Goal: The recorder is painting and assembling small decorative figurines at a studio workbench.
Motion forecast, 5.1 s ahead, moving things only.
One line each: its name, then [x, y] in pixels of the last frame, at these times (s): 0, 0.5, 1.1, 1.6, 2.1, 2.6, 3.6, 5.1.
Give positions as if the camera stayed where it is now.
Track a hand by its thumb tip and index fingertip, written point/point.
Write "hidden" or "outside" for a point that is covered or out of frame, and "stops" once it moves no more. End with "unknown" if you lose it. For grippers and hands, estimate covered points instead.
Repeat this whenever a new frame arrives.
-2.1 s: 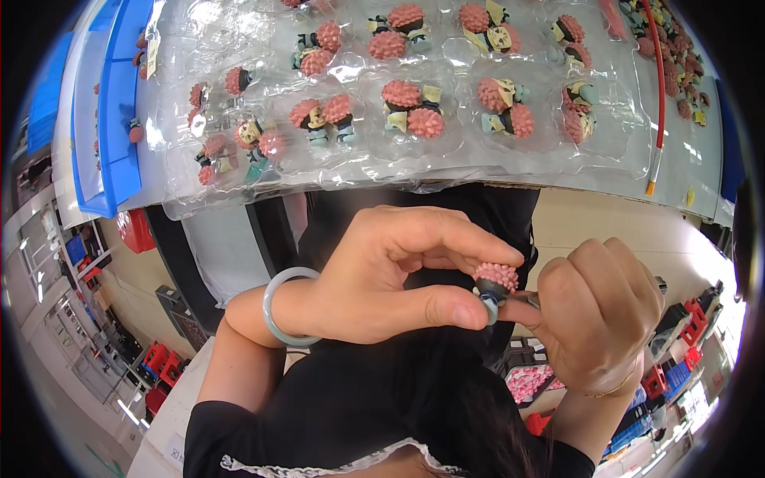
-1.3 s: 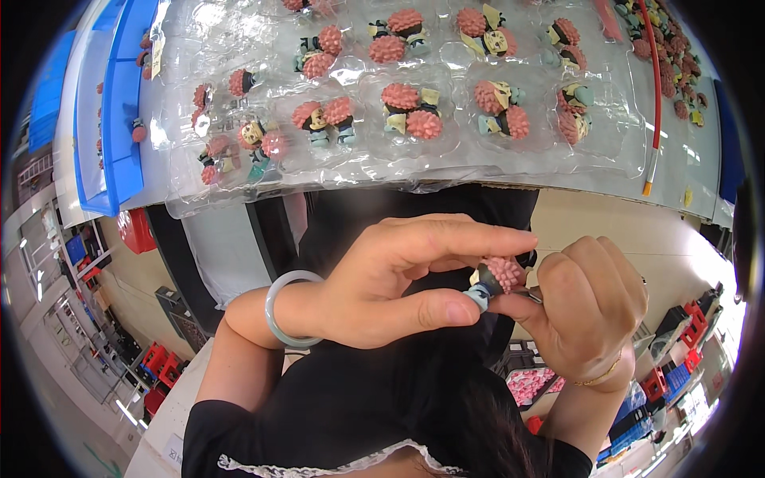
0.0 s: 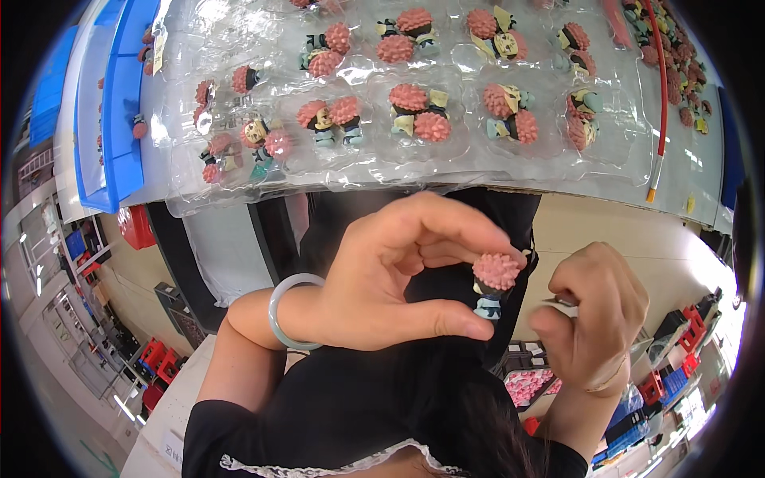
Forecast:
pink-haired figurine: [493, 283] [502, 296] [502, 300] [499, 294] [499, 291] [507, 268] [508, 284] [532, 292]
small dark craft knife: [562, 307] [532, 305] [526, 308] [527, 301] [580, 295] [674, 254] [674, 128] [594, 294]
red-handled paintbrush: [663, 99] [663, 99] [663, 99] [663, 99] [663, 99] hidden [657, 78] [619, 62]
left hand: [475, 339]/[494, 219] [477, 353]/[513, 266] [476, 355]/[511, 267] [480, 349]/[514, 260] [476, 357]/[513, 259] [493, 313]/[499, 241] [489, 336]/[496, 254] [504, 327]/[530, 288]
right hand: [507, 305]/[557, 286] [492, 327]/[537, 290] [485, 330]/[530, 305] [484, 320]/[535, 299] [520, 299]/[569, 275] [713, 190]/[704, 190] [660, 123]/[670, 128] [521, 311]/[556, 255]

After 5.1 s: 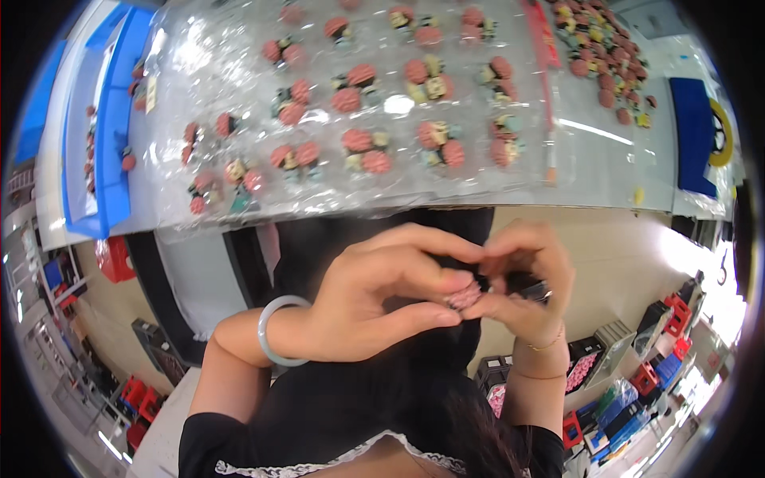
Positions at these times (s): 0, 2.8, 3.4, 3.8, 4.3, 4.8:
pink-haired figurine: [228, 124] [228, 124] [221, 125] [405, 292] [425, 275] [429, 269]
small dark craft knife: [528, 287] hidden [656, 251] [491, 301] [489, 288] [491, 291]
right hand: [461, 309]/[488, 258] [654, 135]/[651, 147] [685, 201]/[675, 199] [476, 304]/[478, 297] [436, 300]/[450, 282] [439, 294]/[451, 284]

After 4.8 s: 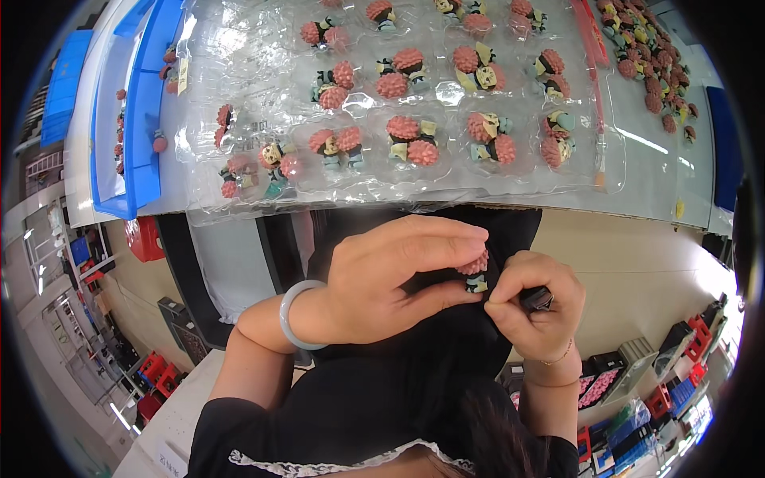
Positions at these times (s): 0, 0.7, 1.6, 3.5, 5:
pink-haired figurine: [475, 271] [488, 291] [492, 293] [488, 315] [495, 311]
small dark craft knife: [537, 300] [545, 301] [560, 269] [512, 316] [528, 304]
left hand: [468, 289]/[479, 249] [481, 310]/[494, 266] [478, 330]/[486, 267] [471, 334]/[478, 279] [476, 323]/[490, 274]
right hand: [482, 299]/[496, 289] [489, 317]/[502, 302] [507, 280]/[531, 260] [476, 324]/[516, 309] [482, 313]/[523, 290]

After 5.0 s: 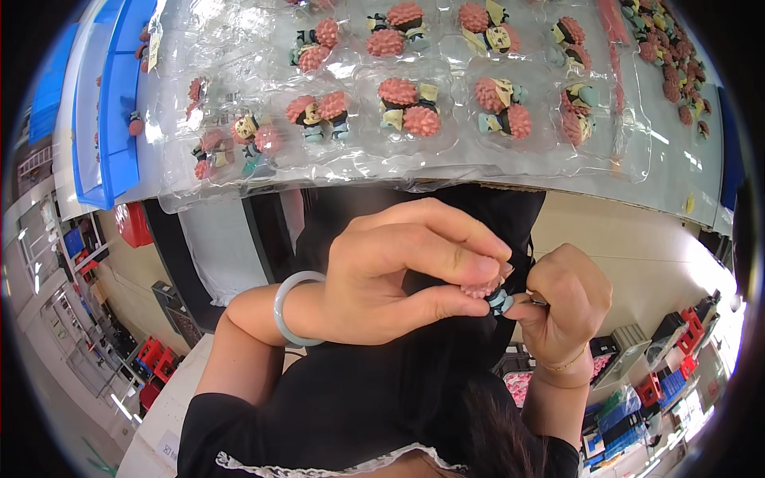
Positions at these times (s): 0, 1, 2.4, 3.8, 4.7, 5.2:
small dark craft knife: [533, 300] [523, 309] [522, 313] [522, 314] [523, 302] [524, 307]
left hand: [474, 321]/[495, 270] [453, 316]/[473, 302] [456, 321]/[468, 300] [451, 325]/[463, 308] [454, 320]/[462, 305] [469, 310]/[453, 285]

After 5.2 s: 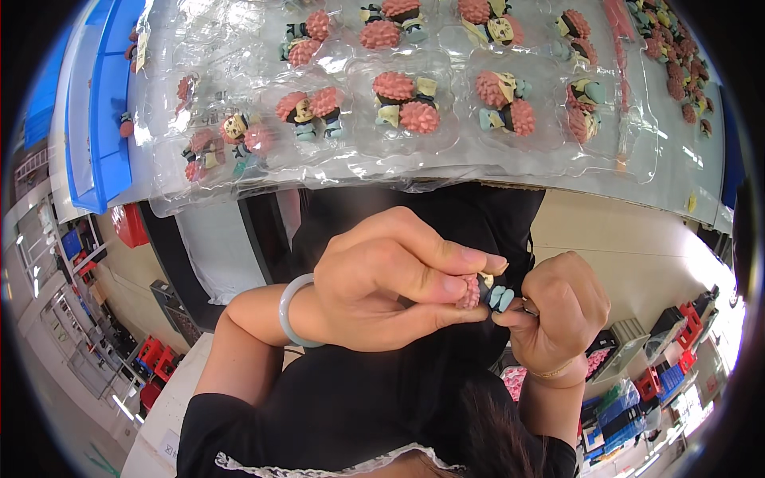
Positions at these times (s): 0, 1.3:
left hand: [474, 315]/[458, 290] [458, 311]/[461, 299]

